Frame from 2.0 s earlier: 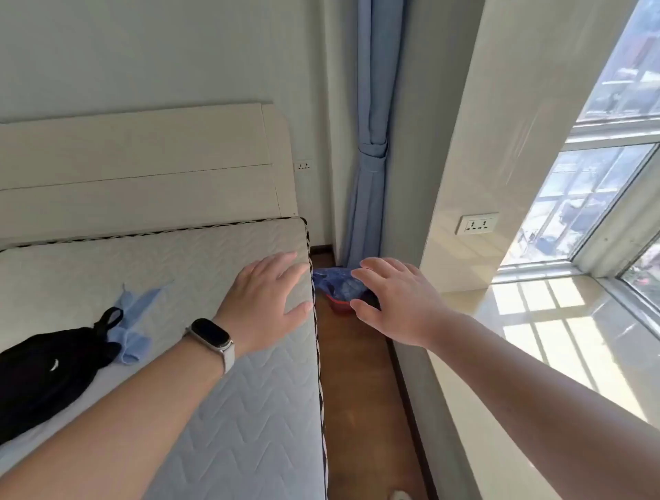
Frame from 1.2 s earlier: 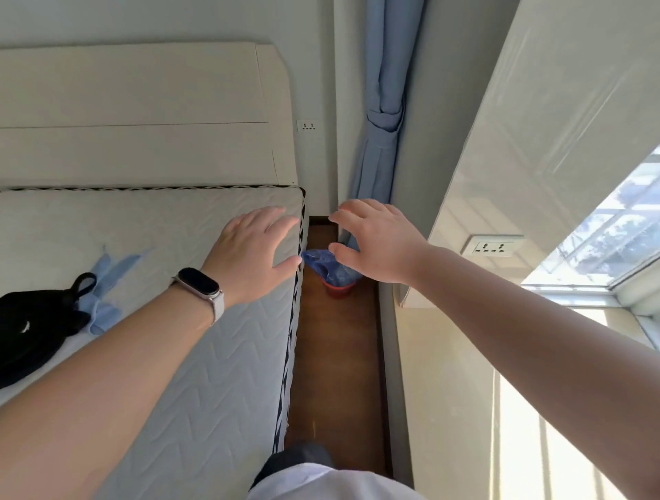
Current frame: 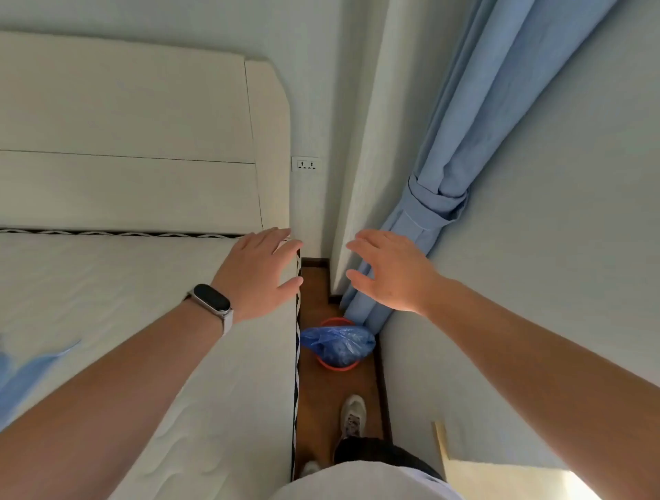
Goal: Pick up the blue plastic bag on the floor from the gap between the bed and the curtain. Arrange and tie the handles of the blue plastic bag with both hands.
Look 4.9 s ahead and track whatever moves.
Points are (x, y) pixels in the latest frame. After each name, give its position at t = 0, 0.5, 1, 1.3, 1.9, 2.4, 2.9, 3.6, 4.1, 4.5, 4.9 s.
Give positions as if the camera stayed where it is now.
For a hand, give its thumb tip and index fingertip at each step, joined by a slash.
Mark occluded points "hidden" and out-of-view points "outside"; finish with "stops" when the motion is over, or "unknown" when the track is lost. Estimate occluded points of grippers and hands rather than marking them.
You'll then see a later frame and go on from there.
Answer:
blue plastic bag: (339, 343) (339, 343) (339, 343) (339, 343) (340, 331) (331, 339) (349, 319) (339, 276) (347, 243) (350, 228) (350, 213)
left hand: (296, 279)/(296, 245) (306, 258)/(301, 236) (309, 280)/(308, 266) (320, 305)/(318, 294) (327, 334)/(322, 324) (324, 338)/(324, 341) (348, 302)/(347, 303) (370, 202)/(368, 210) (398, 142)/(405, 145) (380, 122)/(383, 122) (314, 171)/(314, 180)
right hand: (351, 270)/(351, 242) (352, 242)/(348, 227) (347, 267)/(346, 264) (336, 301)/(338, 300) (330, 334)/(330, 326) (340, 332)/(340, 333) (354, 313)/(355, 312) (355, 239)/(355, 232) (357, 190)/(368, 190) (373, 160)/(381, 173) (385, 129)/(391, 152)

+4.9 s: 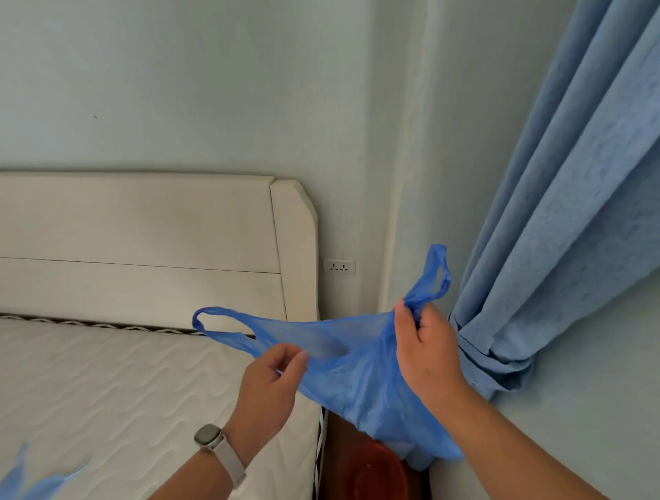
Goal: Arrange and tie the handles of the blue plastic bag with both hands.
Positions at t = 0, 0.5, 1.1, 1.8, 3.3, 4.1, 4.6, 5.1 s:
blue plastic bag: (366, 379) (350, 378) (358, 403) (372, 424) (391, 405) (403, 414) (389, 379) (387, 386)
left hand: (307, 355)/(308, 366) (275, 306)/(259, 299) (310, 309)/(321, 300) (352, 267)/(352, 312) (380, 296)/(381, 294) (394, 332)/(393, 304) (376, 325)/(388, 295) (367, 312)/(365, 314)
right hand: (401, 302)/(410, 334) (383, 295)/(394, 327) (371, 309)/(378, 338) (382, 293)/(371, 309) (381, 283)/(387, 327) (387, 287)/(385, 301) (377, 299)/(379, 287) (381, 285)/(386, 261)

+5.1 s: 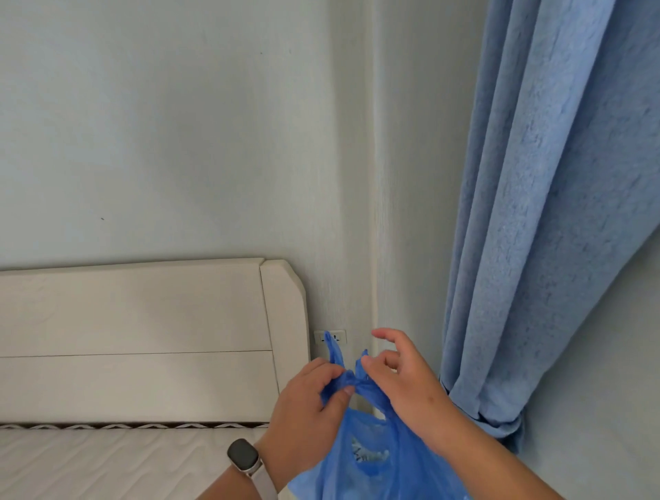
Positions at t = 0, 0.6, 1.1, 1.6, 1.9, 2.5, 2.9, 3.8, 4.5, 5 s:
blue plastic bag: (376, 462) (374, 466) (388, 477) (383, 488) (374, 485) (376, 499) (375, 485) (378, 467) (348, 450) (334, 486)
left hand: (352, 386)/(351, 389) (348, 369)/(352, 362) (352, 387)/(349, 338) (367, 405)/(348, 352) (349, 380)/(339, 361) (338, 376)/(343, 384) (336, 364)/(347, 380) (341, 354)/(355, 356) (295, 365)/(300, 376) (298, 382)/(303, 399)
right hand: (362, 359)/(365, 335) (355, 384)/(349, 384) (363, 390)/(352, 358) (369, 410)/(352, 376) (347, 409)/(332, 398) (343, 391)/(353, 411) (363, 365)/(362, 389) (369, 351)/(366, 368) (416, 327)/(410, 343) (399, 355)/(393, 372)

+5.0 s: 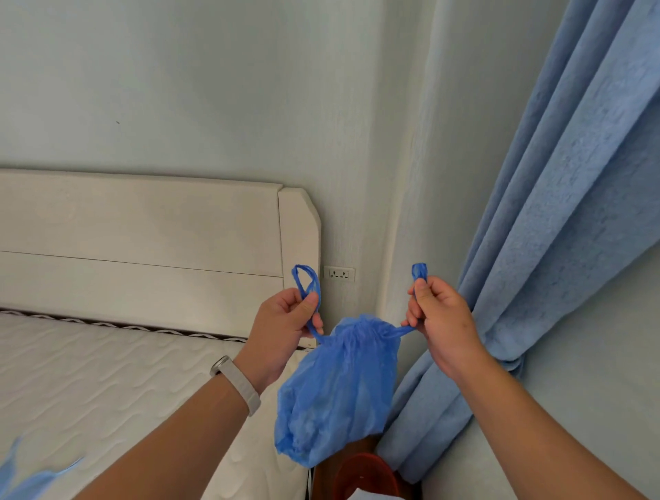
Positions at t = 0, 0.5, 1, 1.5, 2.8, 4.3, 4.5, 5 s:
blue plastic bag: (340, 387) (351, 391) (355, 417) (357, 402) (373, 412) (310, 481) outside outside
left hand: (314, 295)/(318, 311) (353, 293)/(361, 299) (351, 307)/(366, 305) (360, 306)/(355, 301) (343, 309)/(332, 328) (285, 325)/(296, 335) (232, 349)/(247, 355) outside
right hand: (417, 283)/(410, 298) (361, 301)/(361, 311) (357, 308)/(356, 289) (355, 311)/(352, 306) (371, 301)/(371, 300) (299, 355)/(295, 353) (256, 428)/(253, 392) outside

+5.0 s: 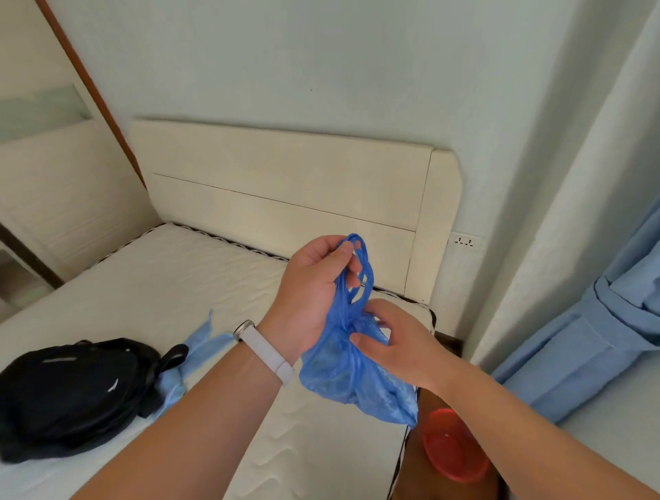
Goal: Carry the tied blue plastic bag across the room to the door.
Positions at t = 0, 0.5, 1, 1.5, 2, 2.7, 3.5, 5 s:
blue plastic bag: (351, 369) (274, 439) outside hidden hidden hidden hidden hidden
left hand: (349, 246)/(361, 247) (225, 295)/(239, 296) outside unknown
right hand: (352, 335)/(348, 309) (263, 389)/(249, 375) outside unknown

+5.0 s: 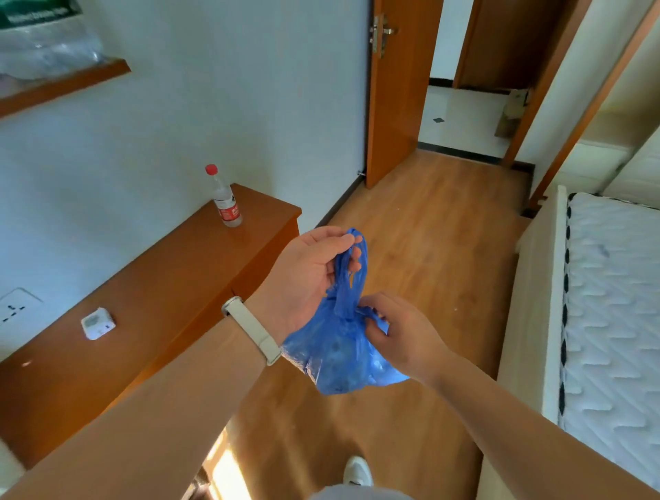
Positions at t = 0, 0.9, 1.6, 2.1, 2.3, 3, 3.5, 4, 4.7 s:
blue plastic bag: (338, 347) (362, 167) (399, 108) (440, 76) (444, 65) (431, 44) (443, 42) (483, 21) (505, 19)
left hand: (350, 239)/(361, 241) (389, 97)/(393, 97) (431, 47)/(435, 48) (469, 29)/(472, 28) (471, 17)/(475, 18) (453, 5)/(455, 4) (467, 10)/(469, 9) outside outside
right hand: (369, 319)/(355, 305) (389, 166)/(383, 157) (409, 112)/(418, 99) (445, 85)/(451, 74) (450, 73)/(456, 63) (442, 52)/(445, 44) (451, 50)/(456, 44) (490, 30)/(494, 24) (511, 28)/(517, 22)

